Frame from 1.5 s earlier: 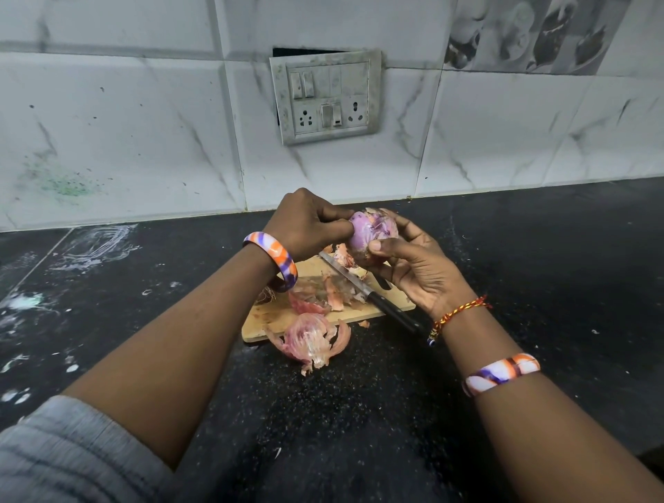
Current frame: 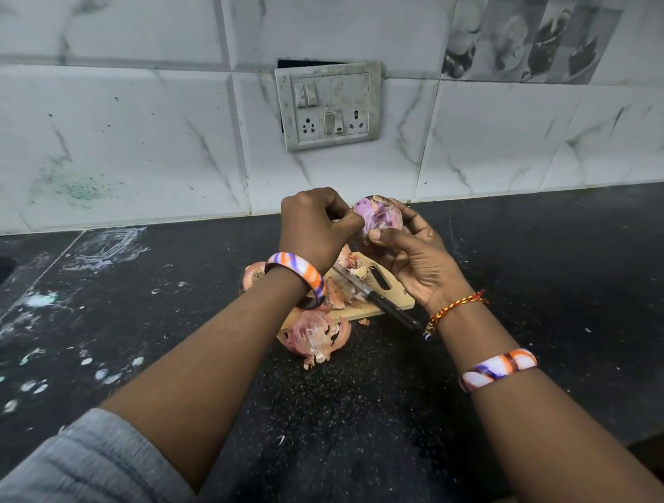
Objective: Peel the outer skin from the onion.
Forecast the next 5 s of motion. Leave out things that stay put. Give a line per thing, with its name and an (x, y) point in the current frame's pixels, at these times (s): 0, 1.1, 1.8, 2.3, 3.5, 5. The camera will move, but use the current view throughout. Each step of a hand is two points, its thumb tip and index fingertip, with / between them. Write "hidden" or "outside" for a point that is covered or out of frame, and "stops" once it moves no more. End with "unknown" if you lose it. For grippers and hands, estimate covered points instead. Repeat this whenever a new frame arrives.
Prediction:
left hand: (350, 218)/(349, 222) (370, 203)/(355, 230) (353, 212)/(359, 217) (352, 215)/(348, 218) (354, 214)/(345, 205) (347, 198)/(337, 197)
right hand: (367, 238)/(380, 205) (378, 223)/(365, 203) (382, 249)/(375, 193) (401, 221)/(388, 185) (361, 220)/(370, 193) (361, 225)/(379, 187)

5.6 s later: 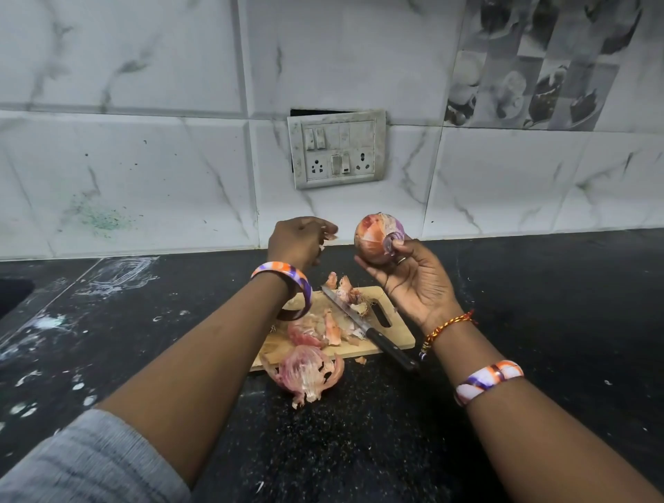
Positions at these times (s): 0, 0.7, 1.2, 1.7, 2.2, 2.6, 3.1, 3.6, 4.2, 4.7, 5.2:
purple onion: (379, 239) (373, 242) (373, 240) (368, 245) (378, 239) (376, 244) (395, 229) (378, 234) (379, 224) (374, 238) (374, 234)
tan piece of onion skin: hidden hidden hidden hidden hidden (345, 241) (340, 253) (369, 374) stops
left hand: (312, 233)/(336, 230) (361, 242)/(348, 256) (357, 235)/(350, 230) (342, 241)/(344, 239) (352, 231)/(355, 234) (338, 235)/(330, 244) (324, 245)/(332, 238) (365, 220)/(364, 247) (345, 238)/(358, 233) (353, 226)/(355, 233) (320, 228)/(319, 231)
right hand: (385, 241)/(378, 232) (364, 259)/(374, 226) (364, 253)/(376, 222) (356, 263)/(374, 228) (368, 251)/(380, 224) (390, 253)/(370, 237) (409, 235)/(393, 215) (374, 239)/(369, 218) (387, 236)/(378, 214) (356, 254)/(361, 228) (380, 241)/(367, 225)

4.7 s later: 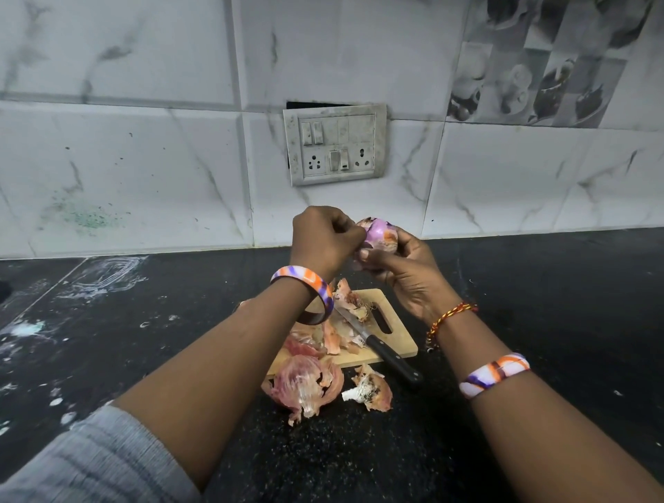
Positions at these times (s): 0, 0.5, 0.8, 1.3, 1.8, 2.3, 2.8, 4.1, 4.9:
purple onion: (377, 242) (377, 238) (407, 225) (383, 236) (383, 237) (378, 249) (386, 232) (379, 245) (376, 249)
left hand: (354, 229)/(356, 236) (319, 231)/(318, 234) (323, 234)/(328, 237) (371, 234)/(367, 250) (350, 227)/(347, 253) (356, 223)/(350, 235) (307, 258)/(321, 250) (375, 254)/(363, 233) (373, 249)/(353, 246)
right hand: (357, 258)/(363, 230) (385, 248)/(369, 228) (424, 234)/(407, 214) (385, 262)/(383, 222) (386, 259)/(382, 223) (356, 264)/(364, 229) (404, 238)/(382, 221) (391, 241)/(378, 244) (379, 246)/(375, 249)

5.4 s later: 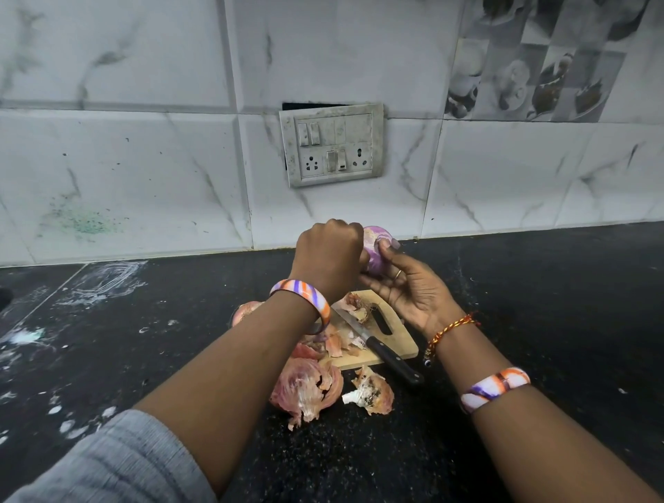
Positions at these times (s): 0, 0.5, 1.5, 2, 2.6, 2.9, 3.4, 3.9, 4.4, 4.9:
purple onion: (377, 250) (385, 234) (375, 242) (370, 243) (368, 240) (368, 233) (372, 230) (384, 226) (376, 225) (366, 238)
left hand: (358, 238)/(347, 237) (334, 221)/(347, 219) (363, 235)/(342, 255) (351, 239)/(331, 257) (357, 240)/(339, 247) (356, 226)/(340, 247) (343, 224)/(329, 239) (327, 222)/(332, 214) (365, 218)/(356, 220) (345, 228)/(342, 230)
right hand: (373, 247)/(373, 248) (401, 234)/(377, 217) (383, 234)/(374, 227) (374, 237)/(369, 225) (381, 227)/(364, 231) (377, 227)/(369, 221) (378, 222)/(374, 216) (397, 213)/(367, 223) (390, 214)/(367, 223) (380, 226)/(364, 235)

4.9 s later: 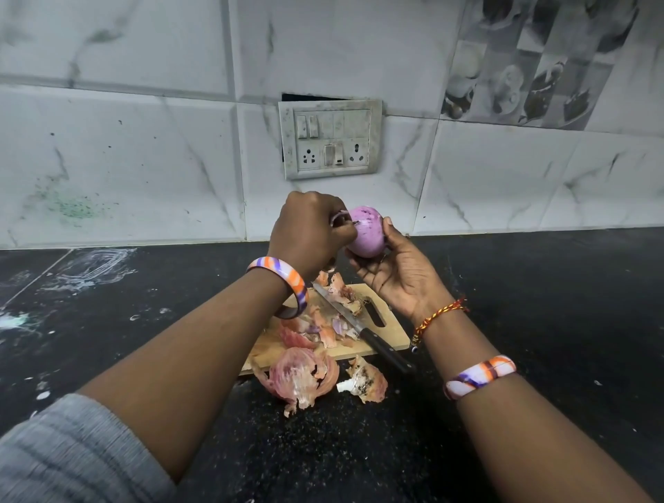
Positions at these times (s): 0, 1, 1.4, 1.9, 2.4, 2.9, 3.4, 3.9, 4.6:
left hand: (347, 220)/(343, 223) (349, 220)/(348, 227) (347, 214)/(347, 216) (313, 213)/(313, 221) (336, 203)/(336, 212) (340, 205)/(349, 206) (352, 216)/(336, 237) (355, 221)/(349, 230) (319, 235)/(314, 241)
right hand: (380, 220)/(364, 228) (379, 219)/(375, 215) (378, 216)/(361, 216) (380, 210)/(361, 217) (378, 213)/(354, 219) (382, 214)/(353, 220) (379, 215)/(356, 221) (380, 218)/(353, 226) (379, 224)/(351, 234)

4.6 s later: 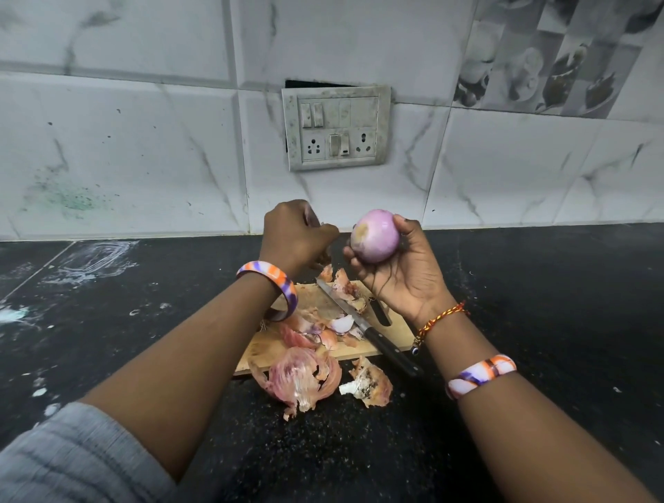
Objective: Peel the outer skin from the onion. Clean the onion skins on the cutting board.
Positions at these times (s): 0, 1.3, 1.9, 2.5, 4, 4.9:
purple onion: (375, 236) (358, 235) (368, 229) (363, 229) (395, 273) (353, 280)
bunch of onion skin scraps: (321, 327) (321, 327) (321, 327) (321, 327) (321, 327) (308, 314)
left hand: (322, 230)/(315, 237) (329, 218)/(331, 213) (343, 225)/(342, 228) (367, 233)/(339, 237) (350, 276)/(358, 259) (313, 269)/(300, 280)
right hand: (385, 219)/(355, 229) (372, 218)/(344, 232) (379, 212)/(352, 223) (376, 211)/(341, 235) (387, 251)/(388, 256) (333, 290)/(358, 265)

